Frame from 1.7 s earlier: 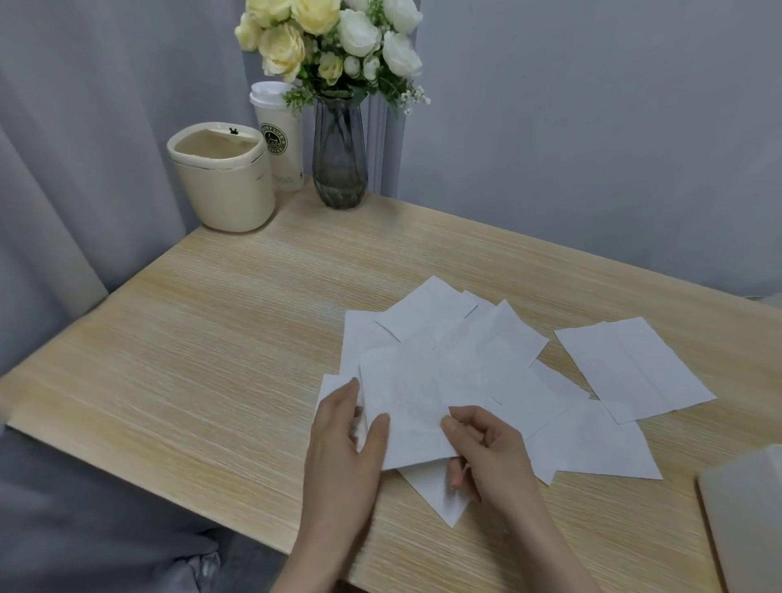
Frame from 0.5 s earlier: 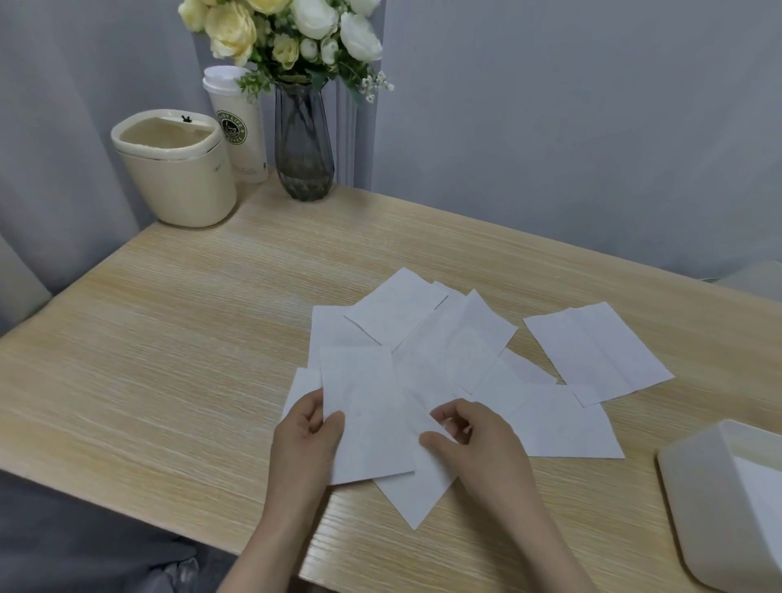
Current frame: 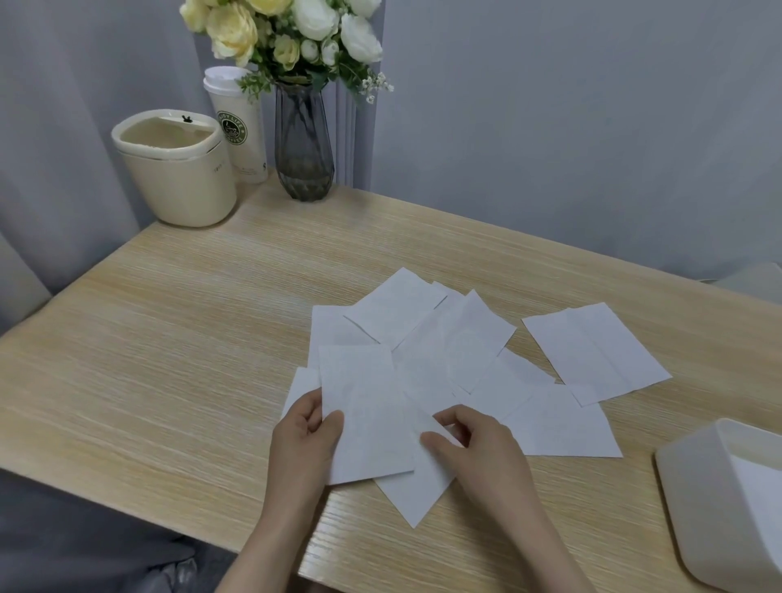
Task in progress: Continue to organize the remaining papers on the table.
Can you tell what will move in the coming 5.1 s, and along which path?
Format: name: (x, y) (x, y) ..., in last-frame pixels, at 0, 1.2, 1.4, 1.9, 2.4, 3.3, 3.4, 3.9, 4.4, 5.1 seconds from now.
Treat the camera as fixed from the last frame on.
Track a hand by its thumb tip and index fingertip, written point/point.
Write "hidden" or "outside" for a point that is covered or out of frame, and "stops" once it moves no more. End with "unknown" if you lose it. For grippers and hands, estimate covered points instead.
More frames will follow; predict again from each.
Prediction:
stack of white papers: (364, 412) (384, 412) (384, 412) (383, 414) (388, 412) (381, 410) (380, 410) (373, 414) stops
white paper sheet: (418, 462) (465, 412) (475, 397) (399, 412) (389, 410) hidden hidden hidden hidden hidden
left hand: (341, 417)/(346, 390) (355, 412)/(367, 389) (349, 408)/(367, 390) (347, 407)/(367, 391) (349, 406)/(368, 391) (346, 404)/(365, 389) (344, 402)/(361, 388) (357, 409)/(363, 389) stops
right hand: (427, 433)/(430, 434) (501, 420)/(502, 438) (511, 413)/(504, 423) (437, 429)/(430, 438) (425, 430)/(423, 441) (417, 427)/(421, 420) (417, 426)/(421, 415) (404, 434)/(390, 428) (386, 428)/(404, 379) (489, 409)/(505, 380)

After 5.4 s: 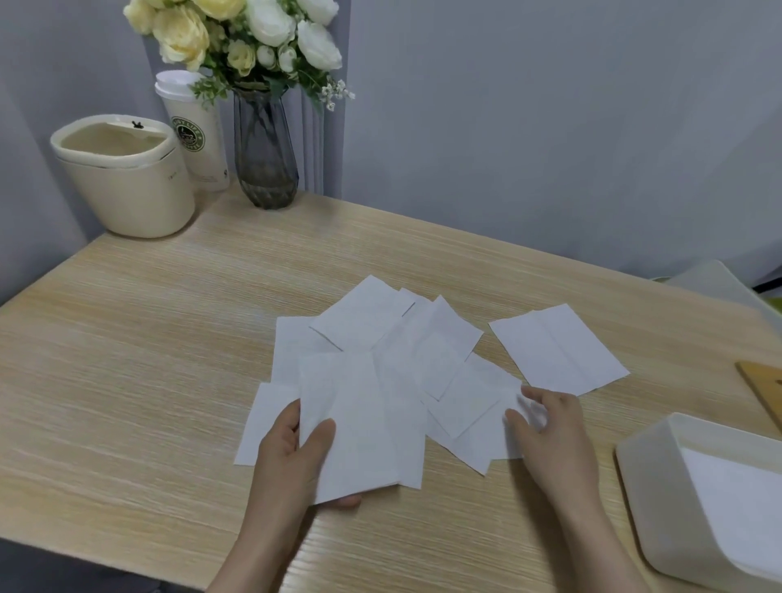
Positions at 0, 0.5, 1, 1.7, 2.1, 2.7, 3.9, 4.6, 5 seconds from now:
stack of white papers: (346, 425) (390, 422) (369, 417) stops
white paper sheet: (558, 351) (561, 350) (517, 395) (466, 409) (464, 410) (469, 411) (488, 399) (529, 422) (527, 422)
left hand: (331, 423)/(335, 402) (373, 418)/(385, 404) (350, 416)/(355, 394) (348, 417)/(351, 398) (348, 417)/(351, 398) (343, 417)/(343, 396) (346, 418)/(348, 397) stops
right hand: (510, 408)/(520, 389) (527, 416)/(545, 396) (448, 457)/(456, 413) (468, 431)/(489, 424) (484, 433)/(489, 444) (432, 471)/(442, 448) (499, 418)/(501, 444) (549, 473)/(555, 437) (514, 465)/(522, 429)

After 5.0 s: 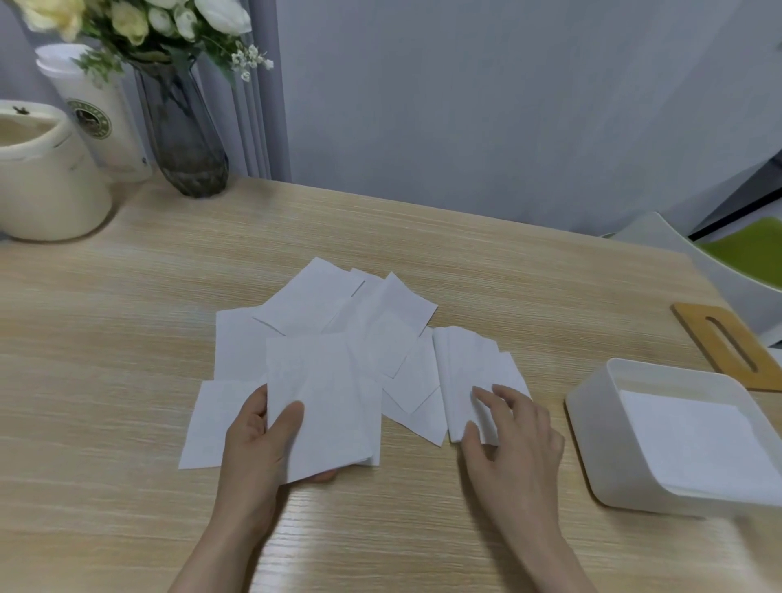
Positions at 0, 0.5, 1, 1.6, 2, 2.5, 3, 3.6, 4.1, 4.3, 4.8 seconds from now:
stack of white papers: (316, 406) (318, 406) (317, 405) (317, 406) (317, 405) (330, 404) (360, 432) (362, 420) (367, 419) (373, 419) (374, 420)
white paper sheet: (477, 385) (475, 382) (471, 390) (478, 394) (477, 391) (441, 401) (405, 460) (382, 427) (391, 414) (377, 417) (374, 420)
left hand: (300, 406)/(302, 384) (299, 406)/(301, 384) (300, 406)/(303, 386) (300, 405)/(302, 386) (301, 405)/(304, 386) (319, 401)/(319, 380) (359, 419)/(376, 400) (357, 417)/(351, 388) (331, 399)/(356, 388) (326, 390)/(357, 396) (329, 397)/(354, 389)
right hand: (470, 428)/(476, 392) (470, 449)/(436, 405) (481, 358)/(484, 374) (505, 357)/(493, 378) (496, 350)/(513, 365) (491, 352)/(487, 355) (414, 387)/(416, 378) (415, 416)/(418, 426) (418, 399)/(411, 407) (405, 400)/(397, 408) (403, 404)/(396, 411)

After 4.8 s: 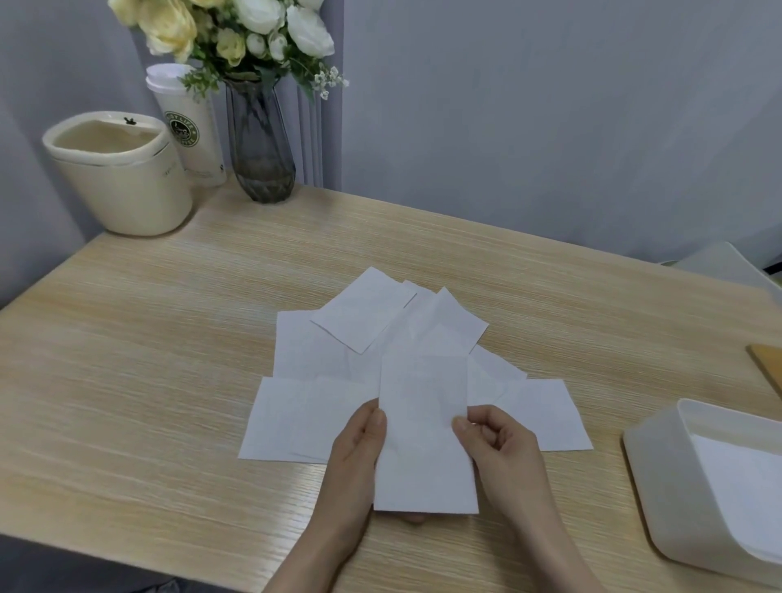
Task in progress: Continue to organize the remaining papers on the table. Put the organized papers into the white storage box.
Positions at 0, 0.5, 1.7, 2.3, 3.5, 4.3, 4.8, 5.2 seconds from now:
stack of white papers: (425, 434) (428, 440) (426, 414) (447, 417) (773, 494) (755, 499) (752, 496) (746, 495)
left hand: (383, 407)/(407, 401) (407, 415)/(426, 408) (381, 403)/(381, 393) (400, 414)/(379, 356) (746, 464)/(754, 431) (754, 502)/(733, 499) outside/(760, 535) outside/(744, 534)
right hand: (454, 421)/(447, 428) (450, 430)/(481, 388) (477, 443)/(470, 411) (501, 429)/(521, 373) outside outside outside/(780, 522) outside/(774, 544)

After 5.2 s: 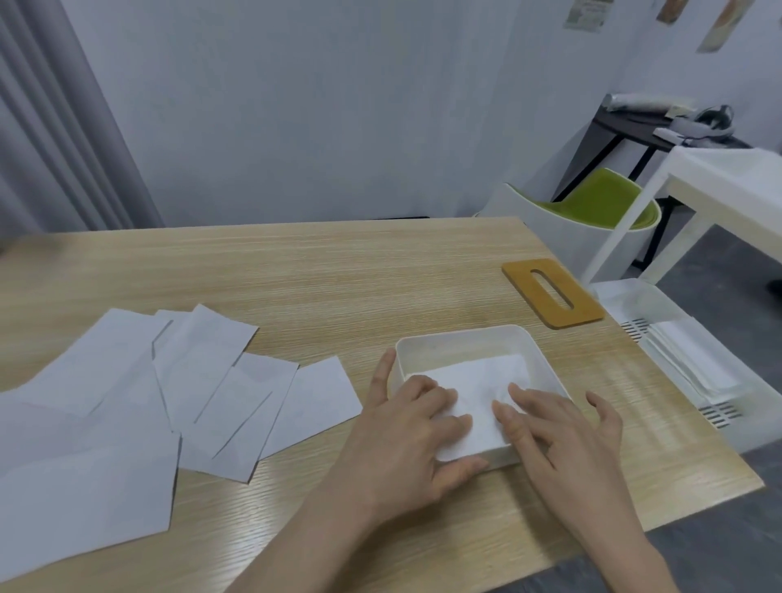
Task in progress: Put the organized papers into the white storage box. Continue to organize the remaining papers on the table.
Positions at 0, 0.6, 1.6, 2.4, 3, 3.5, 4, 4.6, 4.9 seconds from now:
stack of white papers: (477, 400) (471, 399) (443, 399) stops
white paper sheet: (202, 363) (202, 363) (202, 363) (202, 363) (202, 363) (222, 354) (221, 331) (291, 400) (281, 396)
left hand: (485, 460)/(464, 437) (398, 450)/(413, 422) (120, 498)/(145, 472) (132, 500)/(150, 474) (129, 500)/(147, 476) (127, 500)/(146, 477) (129, 500)/(147, 477) (128, 501)/(148, 476) (136, 500)/(148, 474)
right hand: (500, 405)/(490, 434) (446, 422)/(432, 407) (220, 469)/(208, 443) (140, 428)/(148, 384) (159, 378)/(173, 343) (197, 337)/(173, 315) (242, 293)/(243, 306) (305, 411)/(302, 401) (301, 407)/(300, 405)

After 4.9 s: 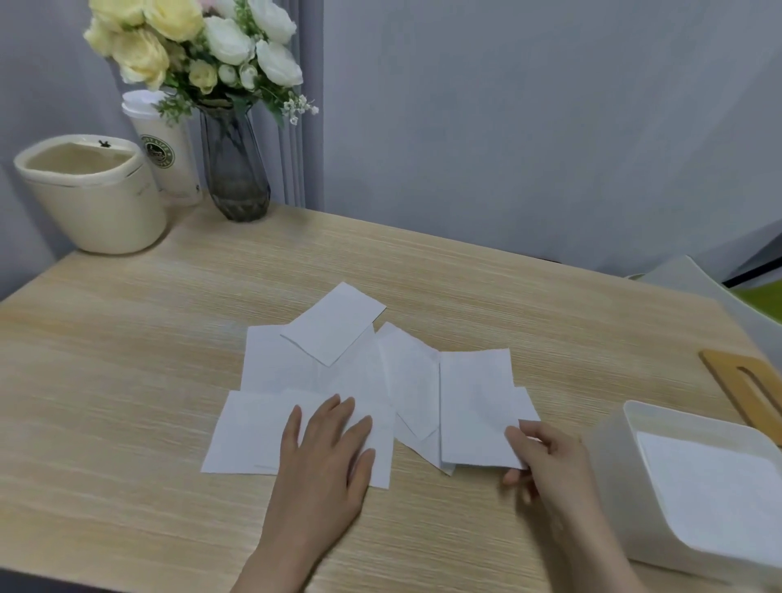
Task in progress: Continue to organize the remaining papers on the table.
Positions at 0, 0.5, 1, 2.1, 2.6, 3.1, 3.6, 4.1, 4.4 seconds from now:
white paper sheet: (479, 408) (372, 441) (301, 436) (256, 431) (318, 434) stops
white paper sheet: (412, 381) (412, 381) (412, 381) (379, 432) (407, 439) (403, 408) (335, 434) stops
left hand: (366, 452)/(368, 433) (352, 424)/(370, 415) (290, 434)/(290, 401) (244, 432)/(242, 403) (301, 431)/(303, 398) (292, 426)/(305, 398) (286, 421)/(304, 402) (296, 424)/(307, 401) (295, 422)/(302, 399)
right hand: (507, 428)/(507, 425) (409, 457)/(402, 467) (368, 453)/(361, 454) (410, 418)/(421, 426) (425, 437)/(437, 444) (428, 415)/(426, 420) (364, 445)/(367, 452) (358, 448)/(364, 453) (360, 445)/(353, 438)

